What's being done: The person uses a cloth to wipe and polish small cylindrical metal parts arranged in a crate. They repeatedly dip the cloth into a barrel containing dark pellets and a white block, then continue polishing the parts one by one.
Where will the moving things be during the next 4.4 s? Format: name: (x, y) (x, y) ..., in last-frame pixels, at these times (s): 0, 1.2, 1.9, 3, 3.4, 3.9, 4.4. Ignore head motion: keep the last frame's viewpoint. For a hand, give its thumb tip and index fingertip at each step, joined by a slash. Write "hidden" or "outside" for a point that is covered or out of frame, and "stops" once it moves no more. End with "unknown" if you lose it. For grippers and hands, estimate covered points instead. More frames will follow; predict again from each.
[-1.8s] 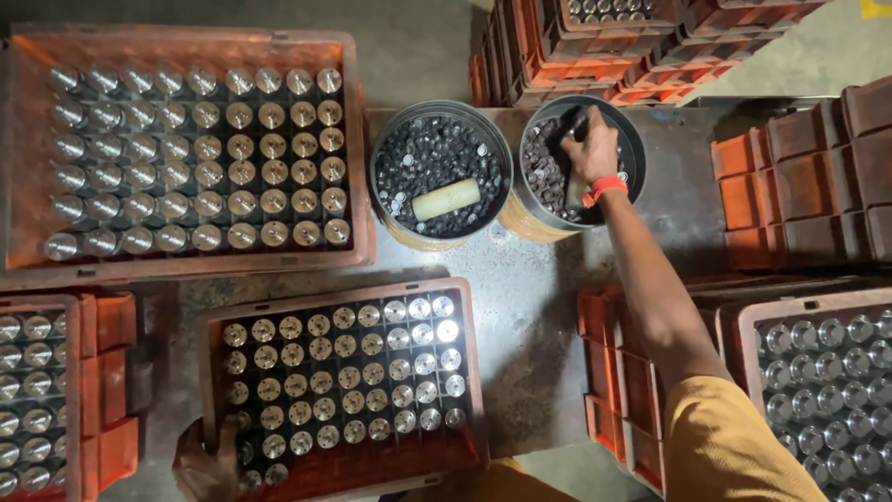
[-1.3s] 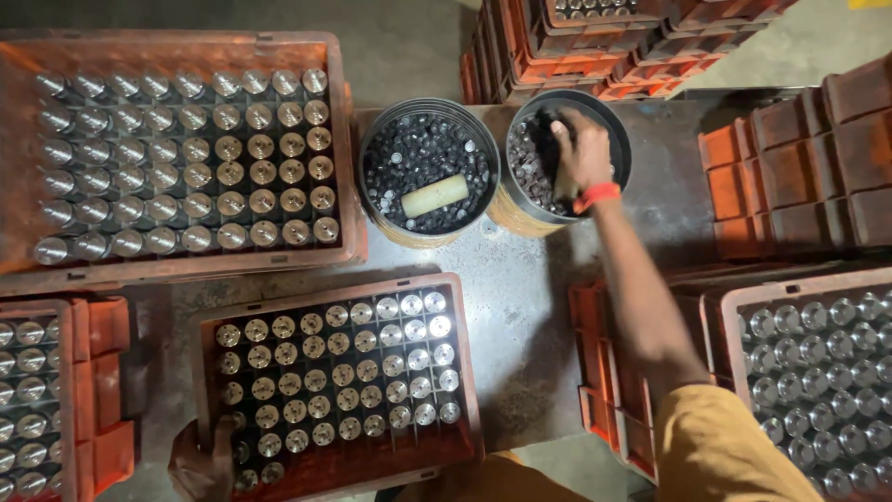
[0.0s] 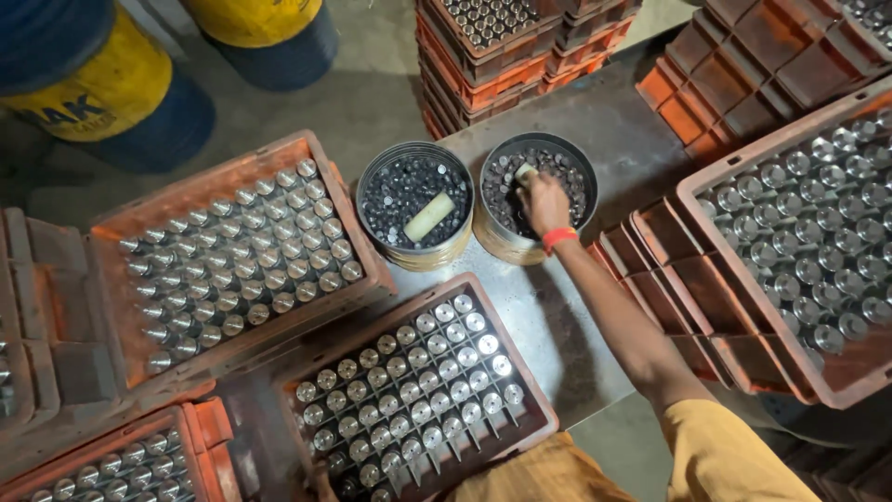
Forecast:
handful of small dark caps: hidden (521, 186) (479, 356) (438, 437) (451, 442) (473, 462) (437, 439)
left hand: (312, 443)/(292, 443) (314, 458)/(293, 459) (495, 353)/(481, 339) (423, 429)/(430, 418) (434, 434)/(443, 425) (455, 460)/(465, 449) (436, 437)/(448, 416)
right hand: (515, 190)/(523, 173) (508, 188)/(507, 178) (500, 345)/(492, 338) (510, 215)/(519, 209) (517, 165)/(514, 182) (530, 184)/(520, 192) (426, 480)/(425, 470)

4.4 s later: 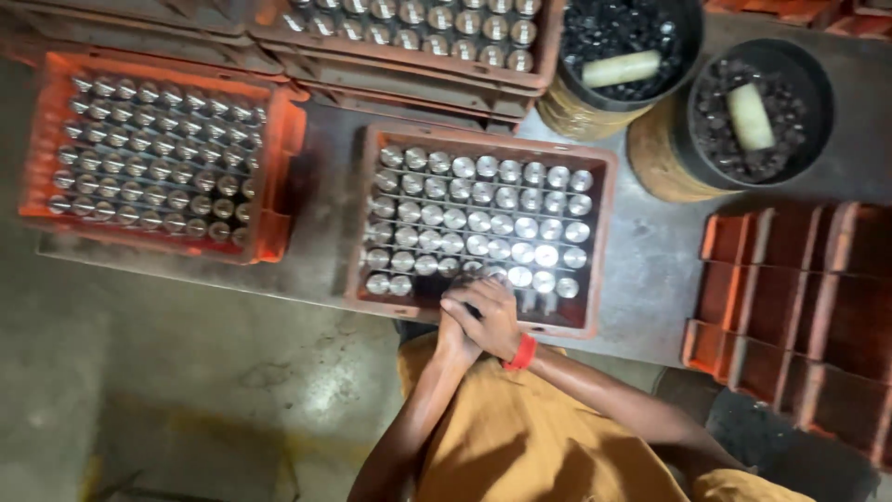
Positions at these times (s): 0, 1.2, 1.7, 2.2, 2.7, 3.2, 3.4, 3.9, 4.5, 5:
handful of small dark caps: (467, 283) (376, 302) (373, 303) (398, 293) (374, 299) (386, 295) (388, 298) (426, 297) (409, 299) (443, 302)
left hand: (460, 284)/(480, 275) (360, 286)/(372, 279) (354, 289)/(370, 281) (390, 274)/(396, 269) (364, 273)/(379, 272) (371, 282)/(385, 274) (376, 281)/(386, 276) (416, 271)/(426, 262) (401, 279)/(411, 280) (438, 281)/(442, 277)
right hand: (446, 303)/(450, 296) (429, 271)/(423, 260) (398, 288)/(396, 279) (403, 280)/(399, 268) (398, 257)/(399, 251) (434, 266)/(435, 258) (425, 265)/(427, 260) (431, 292)/(429, 283) (444, 267)/(447, 257) (452, 291)/(454, 279)

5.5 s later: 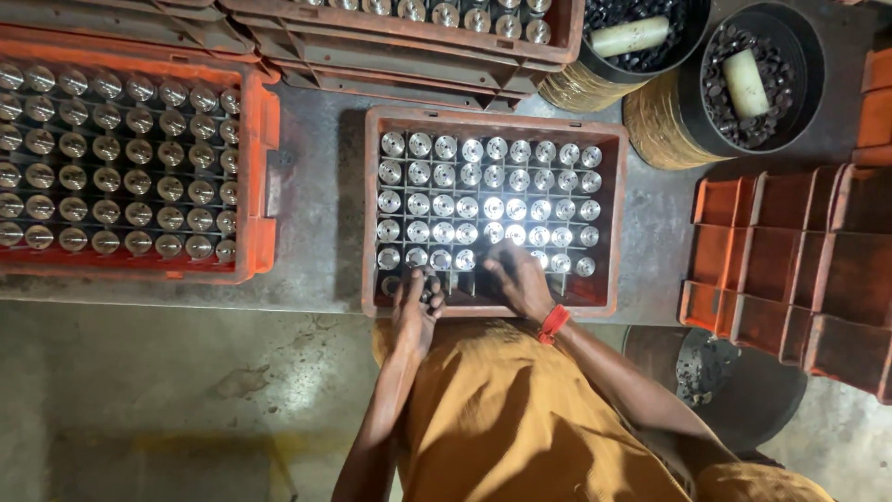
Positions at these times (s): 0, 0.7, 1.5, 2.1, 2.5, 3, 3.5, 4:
handful of small dark caps: (428, 290) (463, 289) (473, 296) (462, 287) (481, 291) (474, 287) (501, 301) (486, 290)
left hand: (418, 274)/(427, 274) (461, 276)/(456, 270) (475, 279)/(475, 270) (459, 265)/(467, 275) (477, 268)/(491, 269) (469, 268)/(484, 266) (510, 280)/(506, 282) (485, 267)/(491, 273)
right hand: (486, 264)/(490, 253) (476, 280)/(478, 263) (486, 287)/(479, 283) (503, 257)/(508, 251) (516, 277)/(515, 266) (528, 257)/(532, 248) (524, 296)/(524, 291) (545, 265)/(548, 254)

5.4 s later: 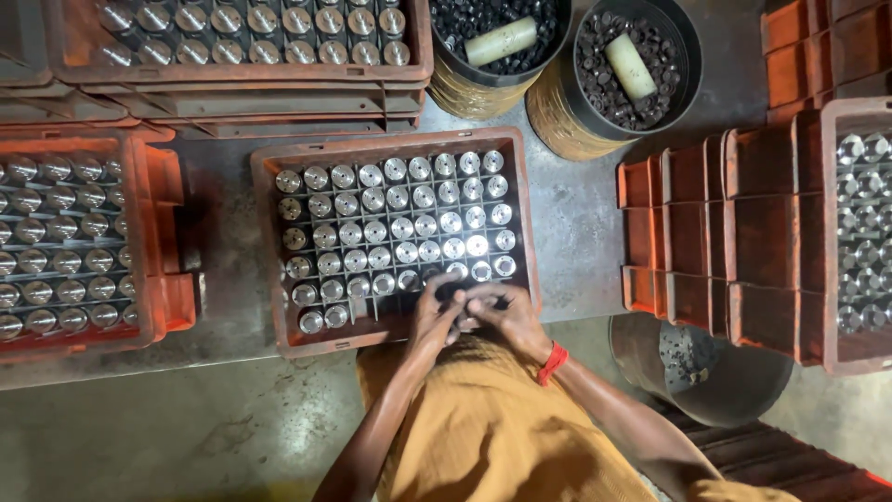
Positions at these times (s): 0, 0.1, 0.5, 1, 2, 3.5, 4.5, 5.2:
handful of small dark caps: (453, 307) (446, 324) (418, 325) (415, 346) (416, 358) (340, 302) (359, 313) (363, 312)
left hand: (462, 293)/(458, 279) (449, 292)/(457, 291) (420, 306)/(426, 301) (403, 325)/(413, 317) (404, 334)/(412, 327) (336, 293)/(334, 285) (349, 289)/(362, 280) (355, 291)/(362, 273)
right hand: (472, 303)/(468, 297) (489, 282)/(489, 272) (501, 241)/(505, 234) (625, 98)/(621, 95) (619, 39)/(615, 45) (340, 302)/(330, 286) (384, 285)/(381, 273) (382, 280)/(375, 272)

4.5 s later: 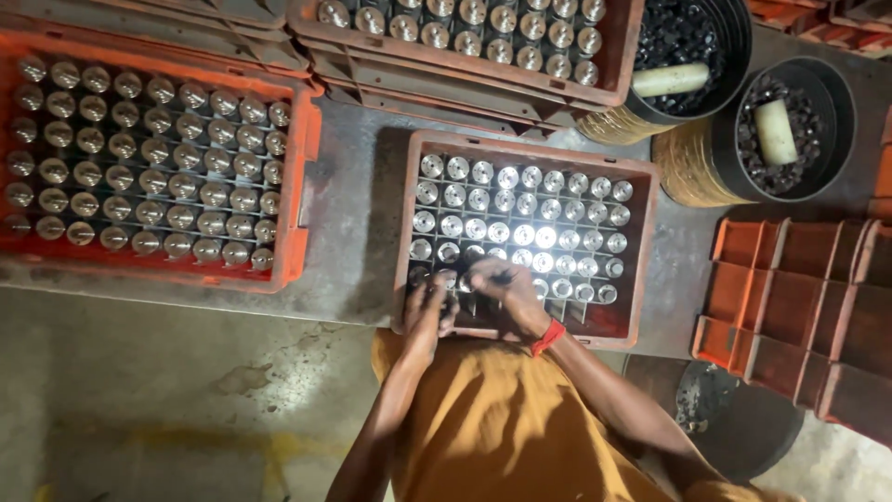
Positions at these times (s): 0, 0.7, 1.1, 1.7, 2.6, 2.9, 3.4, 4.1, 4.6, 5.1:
handful of small dark caps: (446, 304) (452, 304) (447, 309) (475, 312) (492, 315) (476, 308) (491, 306) (482, 318) (473, 331) (501, 359)
left hand: (444, 279)/(454, 272) (451, 283)/(457, 266) (430, 291)/(449, 295) (478, 295)/(474, 285) (499, 303)/(500, 281) (474, 297)/(478, 283) (501, 294)/(498, 273) (487, 299)/(490, 297) (474, 308)/(475, 302) (496, 335)/(500, 326)
right hand: (474, 283)/(472, 269) (480, 279)/(472, 269) (502, 268)/(504, 260) (485, 311)/(481, 300) (507, 305)/(498, 299) (538, 271)/(542, 263) (521, 289)/(513, 281) (551, 254)/(554, 247) (714, 134)/(709, 136) (722, 123)/(723, 131)

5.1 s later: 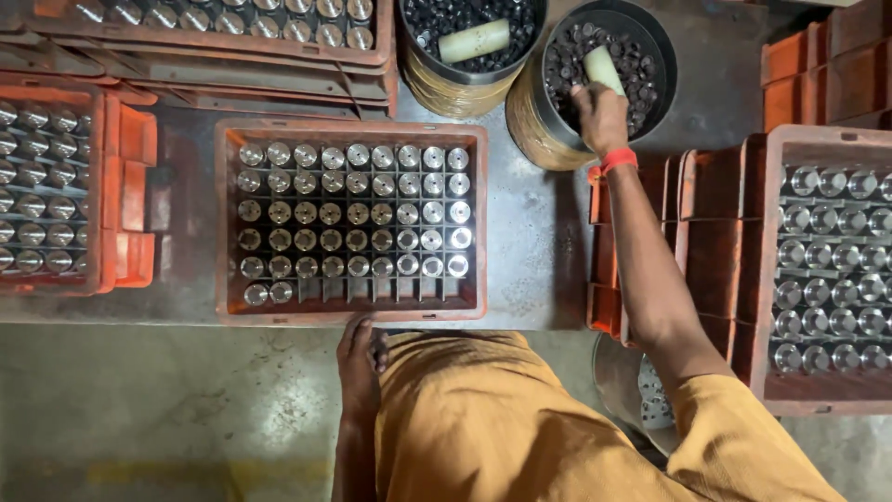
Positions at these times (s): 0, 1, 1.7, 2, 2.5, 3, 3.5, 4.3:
handful of small dark caps: (376, 349) (393, 300) (336, 292) (318, 298) (278, 292) (291, 272) (277, 271) (276, 273)
left hand: (366, 323)/(376, 315) (386, 276)/(397, 279) (330, 272)/(342, 270) (308, 278)/(315, 274) (266, 275)/(276, 266) (287, 246)/(292, 251) (263, 244)/(282, 234) (253, 251)/(270, 251)
right hand: (571, 80)/(580, 89) (425, 253)/(426, 247) (451, 224)/(456, 218) (380, 232)/(382, 224) (285, 209)/(290, 202) (292, 230)/(298, 215) (282, 171)/(290, 164) (287, 156)/(299, 149)

